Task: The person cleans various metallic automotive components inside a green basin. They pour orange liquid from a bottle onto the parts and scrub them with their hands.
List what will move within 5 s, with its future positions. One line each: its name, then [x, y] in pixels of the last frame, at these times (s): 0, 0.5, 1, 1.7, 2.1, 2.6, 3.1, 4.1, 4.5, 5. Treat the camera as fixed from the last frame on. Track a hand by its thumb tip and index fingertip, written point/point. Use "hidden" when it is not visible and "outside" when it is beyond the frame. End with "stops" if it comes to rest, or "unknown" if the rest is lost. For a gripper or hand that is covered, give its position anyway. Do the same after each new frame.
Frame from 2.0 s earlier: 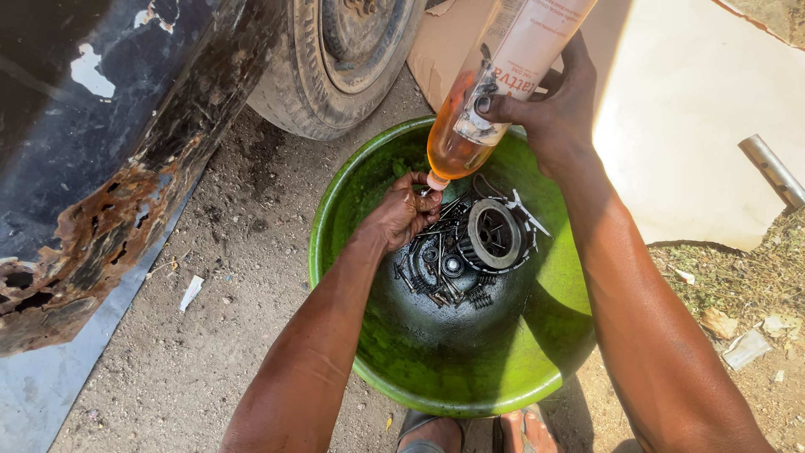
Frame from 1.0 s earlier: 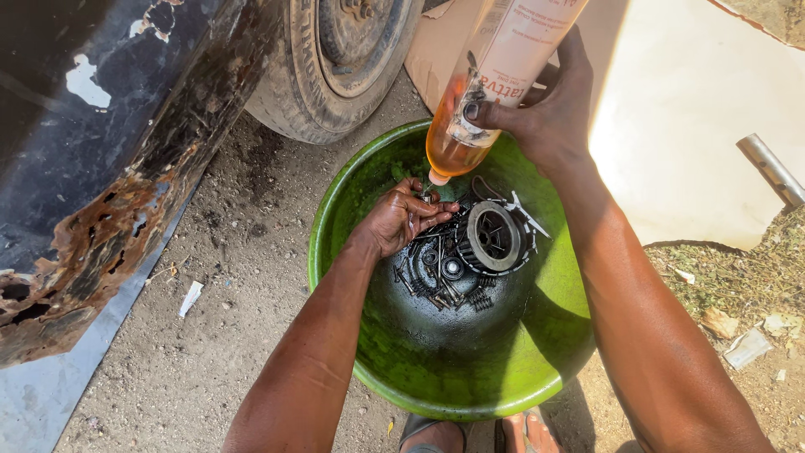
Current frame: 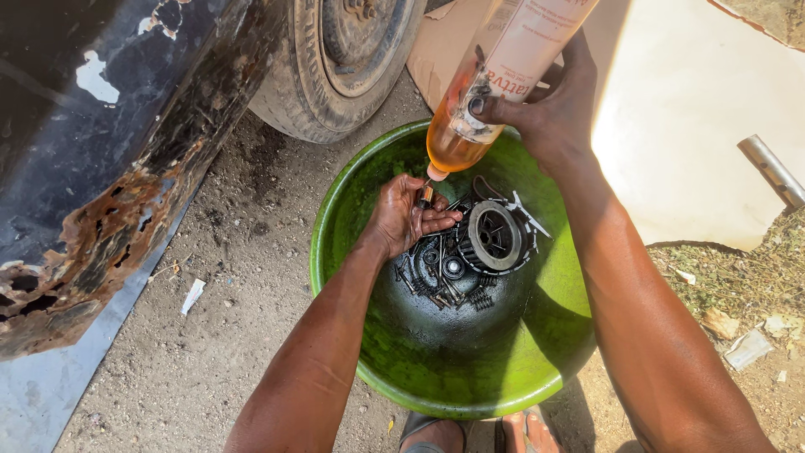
plastic bottle of orange liquid: [503, 73] [509, 72] [518, 75] [576, 74] [606, 62] [596, 56] [624, 35] [627, 47] [594, 45] [551, 57]
small metal sleeve bushing: [426, 195] [430, 193] [436, 190] [443, 162] [431, 172] [417, 191] [464, 119] [511, 107] [535, 98] hidden
left hand: [421, 177]/[433, 187] [425, 179]/[434, 192] [430, 185]/[431, 186] [448, 150]/[447, 149] [446, 181]/[430, 176] [411, 199]/[420, 170] [470, 129]/[474, 112] [514, 108]/[508, 96] [511, 148]/[483, 141] [462, 234]/[477, 215]
right hand: [478, 107]/[528, 22] [489, 105]/[537, 26] [494, 106]/[543, 27] [617, 52]/[582, 69] [669, 43]/[611, 70] [656, 40]/[593, 73] [682, 21]/[607, 47] [685, 25]/[623, 47] [658, 19]/[596, 35] [611, 32]/[545, 55]

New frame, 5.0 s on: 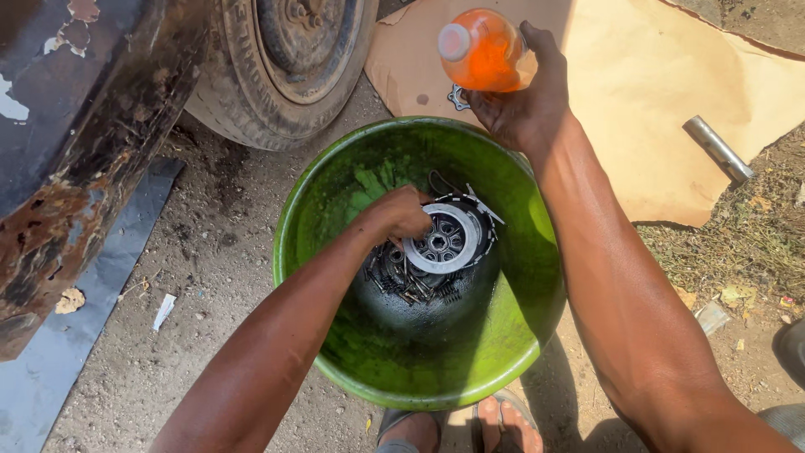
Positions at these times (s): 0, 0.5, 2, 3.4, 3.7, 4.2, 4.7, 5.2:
plastic bottle of orange liquid: [484, 53] [484, 56] [470, 70] [465, 86] [418, 111] [362, 88] [355, 77] [355, 77]
silver-rimmed clutch hub: [439, 239] [386, 310] [381, 295] stops
dark round clutch basket: hidden [465, 276] [465, 276] [465, 276] [465, 276] [465, 276] [465, 276] [469, 242]
bunch of dark coil springs: hidden hidden hidden [393, 187] [370, 200] hidden hidden hidden
left hand: [419, 232]/[435, 212] [371, 302]/[386, 273] [398, 212]/[399, 202] [399, 203]/[396, 194] [379, 188]/[377, 188] [380, 187]/[373, 195] [390, 249]/[386, 233] [363, 259]/[370, 258]
right hand: [533, 25]/[480, 52] [532, 26]/[477, 50] [517, 37]/[471, 66] [506, 50]/[462, 85] [434, 63]/[411, 94] [381, 58]/[371, 104] [388, 181]/[392, 164] [470, 219]/[464, 209]

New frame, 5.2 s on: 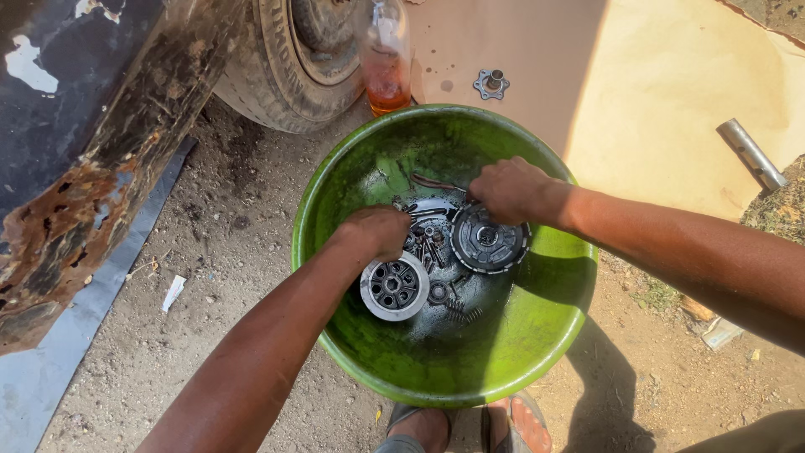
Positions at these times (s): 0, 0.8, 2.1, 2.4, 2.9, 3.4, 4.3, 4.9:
silver-rimmed clutch hub: [394, 284] [372, 270] [397, 280] stops
dark round clutch basket: [489, 237] [492, 220] [492, 220] [492, 220] [487, 279] [468, 269] stops
left hand: [380, 249]/[387, 248] [366, 252]/[367, 245] [376, 168]/[406, 191] [396, 180]/[398, 197] [393, 233]/[376, 216] [377, 258]/[386, 257] [410, 189]/[416, 149] [401, 171]/[404, 169]
right hand: [492, 214]/[486, 202] [460, 330]/[436, 315] [403, 211]/[389, 193] [458, 195]/[453, 180] [475, 253]/[459, 250] [458, 201]/[449, 190] [458, 212]/[431, 203] [462, 225]/[440, 220]

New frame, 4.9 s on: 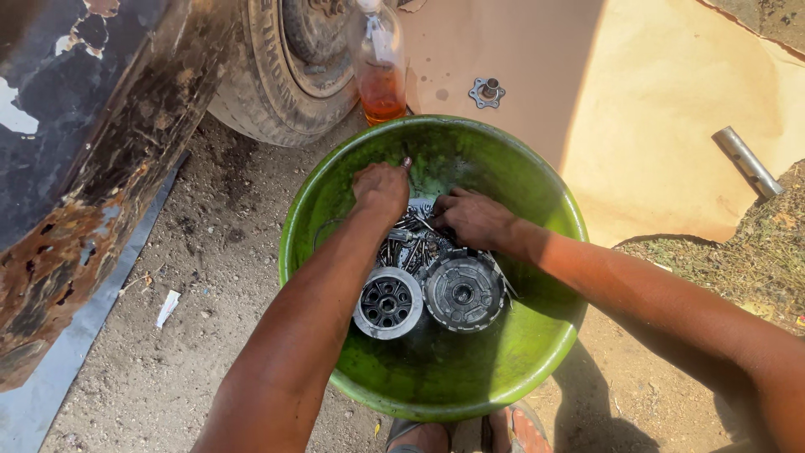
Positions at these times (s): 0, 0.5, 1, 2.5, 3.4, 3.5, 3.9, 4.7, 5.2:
left hand: [397, 180]/[400, 178] [392, 182]/[392, 181] [383, 195]/[389, 187] [394, 181]/[370, 201] [389, 178]/[403, 190] [388, 182]/[403, 190] [383, 180]/[365, 209] [390, 180]/[372, 202] [400, 183]/[415, 191]
right hand: [459, 236]/[437, 230] [415, 204]/[430, 201] [406, 226]/[421, 235] [433, 200]/[449, 192] [393, 202]/[390, 202] [392, 213]/[380, 204] [421, 204]/[439, 201] [374, 253]/[381, 247] [408, 211]/[395, 208]

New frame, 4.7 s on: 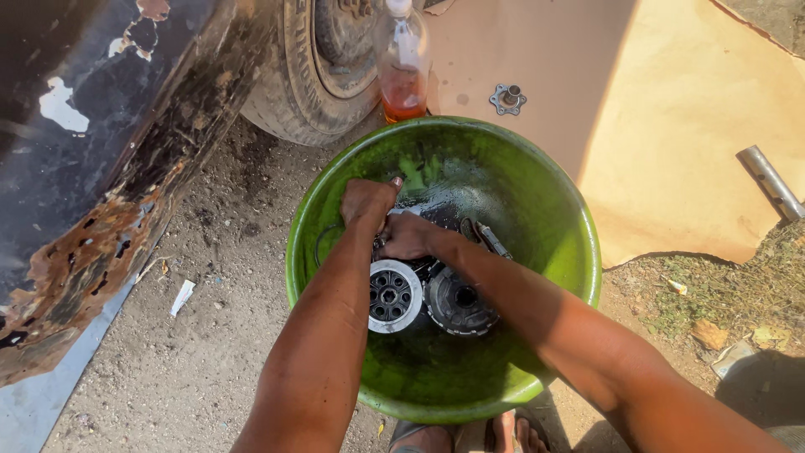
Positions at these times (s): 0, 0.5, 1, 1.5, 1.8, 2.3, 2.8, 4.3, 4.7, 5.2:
bunch of dark coil springs: hidden [402, 212] [413, 207] [380, 201] [389, 213] [412, 224] [397, 229] [385, 220] [409, 205] [389, 215]
left hand: [400, 181]/[381, 202] [409, 184]/[424, 193] [399, 183]/[408, 180] [374, 175]/[388, 173] [369, 172]/[394, 165] [393, 198]/[424, 193] [385, 191]/[395, 200] [383, 198]/[395, 198] [410, 181]/[418, 187] [394, 176]/[399, 199]
right hand: [382, 253]/[388, 247] [419, 214]/[406, 210] [408, 202]/[413, 188] [385, 190]/[382, 179] [395, 190]/[382, 194] [417, 164]/[386, 181] [422, 198]/[420, 200] [410, 222]/[414, 214] [422, 180]/[420, 165] [367, 25]/outside

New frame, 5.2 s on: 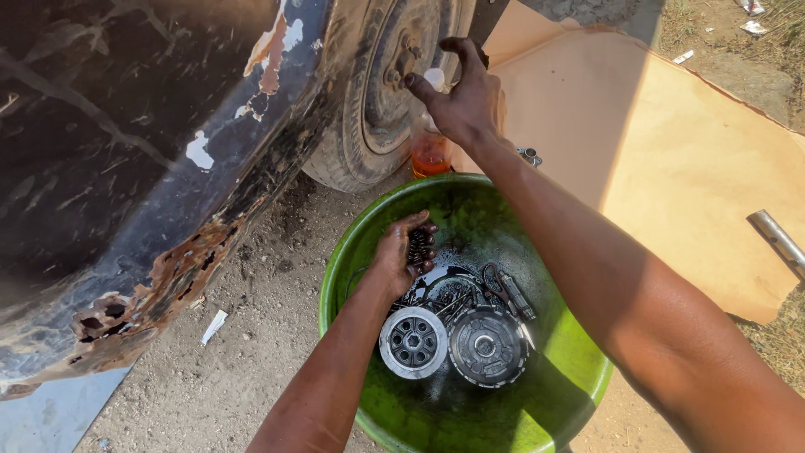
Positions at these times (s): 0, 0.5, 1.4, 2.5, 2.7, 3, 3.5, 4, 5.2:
plastic bottle of orange liquid: [430, 130] [449, 123] [457, 296] [501, 287] [526, 251] [536, 211] [546, 216] [546, 212] [560, 212]
bunch of dark coil springs: [418, 247] hidden hidden hidden [404, 256] [425, 256] [434, 258] stops
left hand: [424, 212]/[428, 233] [448, 176]/[425, 180] [451, 290]/[461, 267] [418, 234]/[422, 258] [403, 231]/[412, 238] [418, 234]/[434, 235] [427, 229]/[441, 238] [428, 240]/[443, 238] [446, 246]/[445, 248]
right hand: [412, 82]/[447, 43] [439, 76]/[470, 54] [429, 177]/[464, 183] [498, 315]/[481, 256] [528, 278]/[506, 231] [505, 212]/[507, 203] [523, 222]/[511, 205] [529, 224]/[502, 200] [541, 225]/[512, 197]

